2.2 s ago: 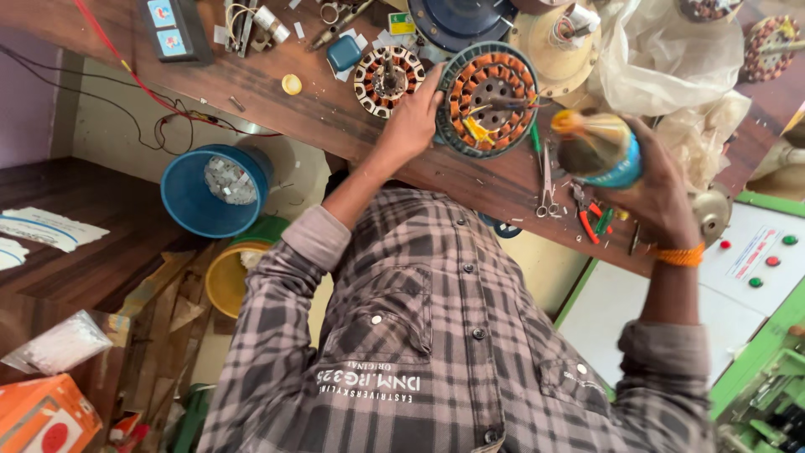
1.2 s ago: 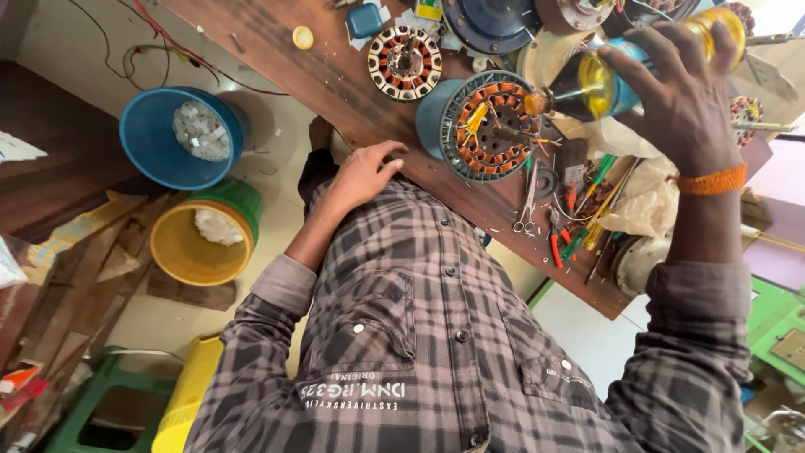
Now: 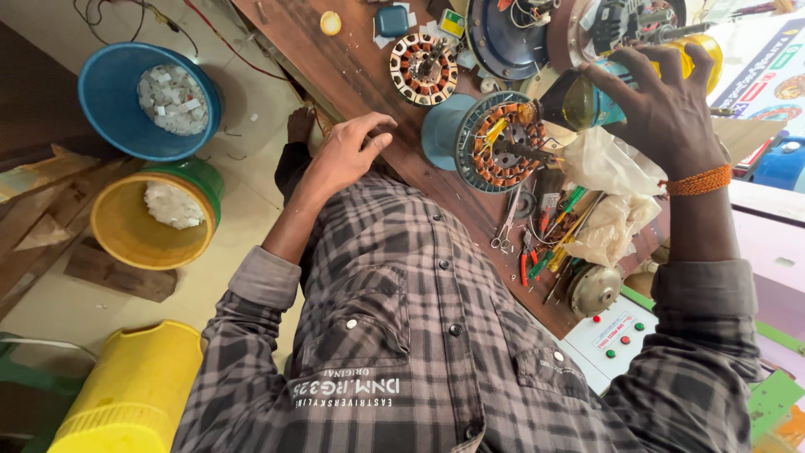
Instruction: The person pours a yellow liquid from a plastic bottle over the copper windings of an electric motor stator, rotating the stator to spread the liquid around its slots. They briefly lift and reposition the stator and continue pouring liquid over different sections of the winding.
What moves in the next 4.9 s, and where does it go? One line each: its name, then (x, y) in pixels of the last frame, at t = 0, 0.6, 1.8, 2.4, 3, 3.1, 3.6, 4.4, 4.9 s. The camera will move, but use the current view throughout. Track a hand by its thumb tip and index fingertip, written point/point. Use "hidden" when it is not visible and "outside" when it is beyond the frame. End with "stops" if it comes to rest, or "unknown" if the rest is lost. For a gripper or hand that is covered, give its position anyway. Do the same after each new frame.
plastic bottle of yellow liquid with blue label: (616, 91) (622, 134) (583, 219) (565, 230) (552, 239) (550, 238) (540, 235) (559, 232) (567, 229)
left hand: (390, 137)/(390, 122) (399, 141)/(402, 126) (467, 111)/(469, 115) (464, 121)/(458, 128) (472, 120)/(466, 125) (470, 122)/(465, 129) (465, 133)/(458, 142) (474, 106)/(476, 108) (489, 103)/(493, 102)
right hand: (608, 131)/(587, 74) (603, 165)/(602, 115) (557, 245)/(584, 183) (537, 253)/(577, 199) (522, 262)/(570, 209) (521, 263)/(568, 208) (508, 260)/(561, 207) (529, 255)/(585, 211) (536, 251)/(606, 212)

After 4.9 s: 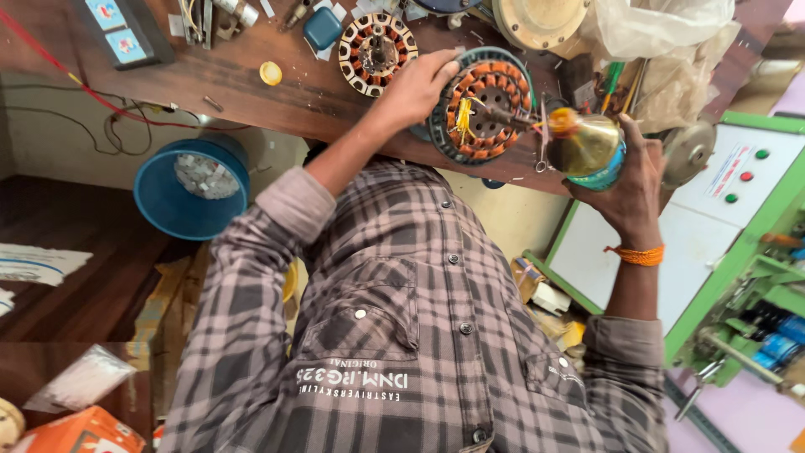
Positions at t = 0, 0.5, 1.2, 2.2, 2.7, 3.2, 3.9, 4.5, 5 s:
plastic bottle of yellow liquid with blue label: (591, 148) (612, 82) (597, 18) (616, 63) (619, 92) (607, 121) (590, 145) stops
copper-wound stator on blue spool stand: (483, 107) (487, 104) (487, 104) (487, 104) (487, 104) (487, 104) (487, 104) (505, 108) (518, 109)
left hand: (458, 62)/(464, 53) (406, 94)/(412, 94) (355, 107)/(373, 114) (364, 111)/(378, 115) (378, 110)/(389, 119) (391, 101)/(402, 111) (420, 84)/(425, 96) (462, 102)/(459, 111) (472, 113)/(471, 116)
right hand: (568, 180)/(627, 116) (599, 118)/(630, 49) (588, 71)/(549, 19) (597, 110)/(579, 44) (598, 138)/(588, 65) (591, 161)/(584, 89) (567, 181)/(572, 111) (560, 186)/(568, 115) (576, 190)/(577, 118)

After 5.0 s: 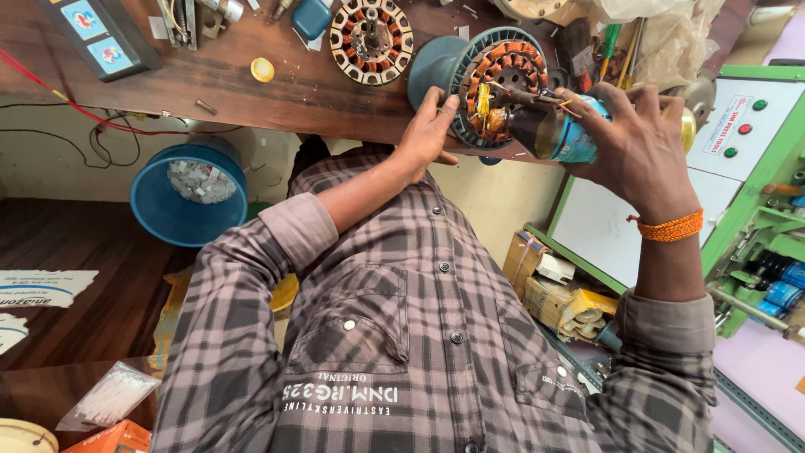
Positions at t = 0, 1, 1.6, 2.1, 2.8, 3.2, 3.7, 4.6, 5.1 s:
plastic bottle of yellow liquid with blue label: (579, 130) (567, 151) (568, 146) (577, 161) (608, 149) (622, 123) (634, 93) (636, 39) (639, 34)
copper-wound stator on blue spool stand: (501, 89) (511, 78) (516, 76) (510, 81) (505, 77) stops
left hand: (454, 97)/(454, 99) (461, 97)/(452, 82) (468, 99)/(458, 81) (461, 103)/(449, 84) (454, 101)/(443, 81) (452, 99)/(436, 81) (450, 101)/(434, 83) (453, 98)/(444, 80) (454, 87)/(447, 80)
right hand: (566, 171)/(562, 96) (549, 184)/(568, 106) (554, 183)/(570, 104) (562, 198)/(580, 121) (589, 183)/(611, 109) (602, 158)/(628, 87) (614, 133)/(639, 54) (601, 94)/outside (622, 89)/outside

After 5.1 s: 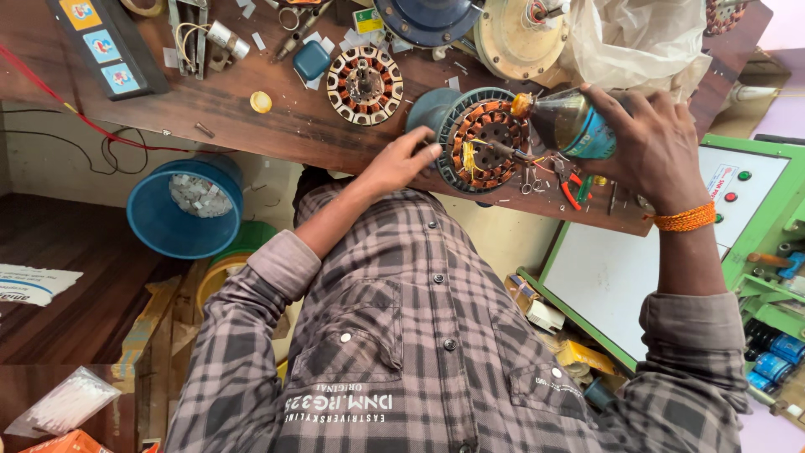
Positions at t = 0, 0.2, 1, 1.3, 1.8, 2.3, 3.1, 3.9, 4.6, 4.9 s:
plastic bottle of yellow liquid with blue label: (594, 125) (597, 134) (587, 184) (579, 199) (567, 212) (558, 222) (597, 188) (598, 143) (593, 182) (583, 194)
left hand: (437, 146)/(433, 138) (426, 129)/(432, 134) (423, 132)/(427, 138) (425, 131)/(427, 140) (425, 130)/(428, 140) (460, 88)/(448, 96) (429, 128)/(434, 133) (411, 93)/(428, 119) stops
right hand: (580, 167)/(587, 86) (583, 176)/(591, 94) (576, 215)/(589, 144) (567, 229)/(582, 159) (554, 239)/(572, 172) (546, 245)/(564, 182) (576, 216)/(616, 151) (593, 181)/(597, 97) (583, 213)/(594, 143) (575, 224)/(588, 155)

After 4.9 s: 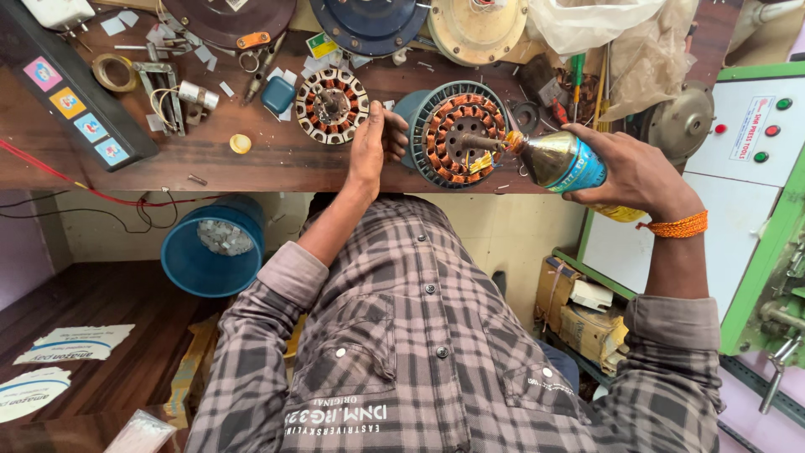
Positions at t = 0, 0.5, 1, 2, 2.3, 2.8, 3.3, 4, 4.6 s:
plastic bottle of yellow liquid with blue label: (574, 166) (568, 188) (564, 198) (571, 188) (572, 184) (582, 167) (578, 146) (570, 119) (575, 164)
left hand: (371, 104)/(401, 130) (369, 97)/(399, 123) (374, 92)/(405, 121) (368, 90)/(400, 116) (368, 89)/(400, 115) (363, 92)/(398, 117) (347, 95)/(385, 116) (340, 94)/(379, 117) (363, 82)/(394, 110)
right hand: (571, 199)/(570, 125) (567, 218)/(568, 147) (558, 229)/(560, 157) (565, 221)/(571, 145) (567, 216)/(569, 142) (577, 202)/(579, 125) (577, 180)/(574, 102) (574, 152)/(566, 71) (566, 192)/(568, 120)

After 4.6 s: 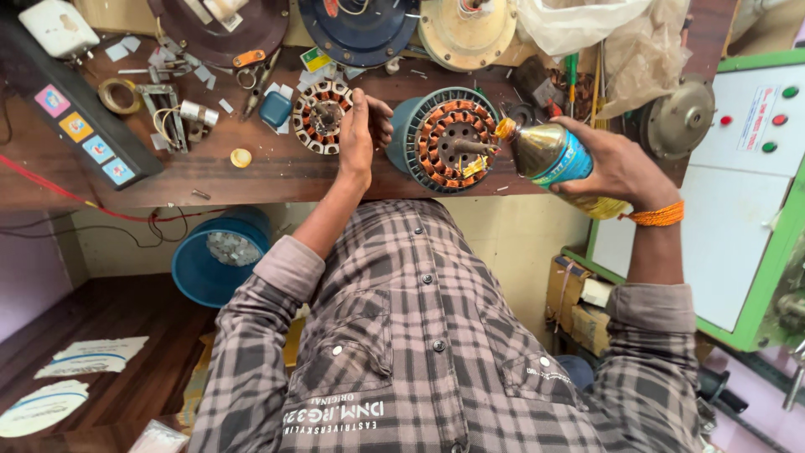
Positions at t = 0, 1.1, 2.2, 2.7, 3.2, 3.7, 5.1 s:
plastic bottle of yellow liquid with blue label: (563, 161) (556, 113) (557, 131) (546, 202) (564, 203) (585, 187) (572, 69)
copper-wound stator on blue spool stand: (452, 141) (454, 140) (458, 140) (460, 136) (474, 124) (478, 131) (468, 111)
left hand: (354, 93)/(386, 118) (404, 116)/(409, 127) (392, 103)/(401, 113) (439, 91)/(432, 95) (390, 106)/(406, 123) (432, 99)/(435, 105) (323, 157)/(355, 166)
right hand: (556, 189)/(554, 118) (559, 152)/(545, 70) (557, 164)/(551, 88) (535, 224)/(568, 162) (551, 227)/(589, 163) (569, 210)/(609, 150) (578, 111)/(554, 25)

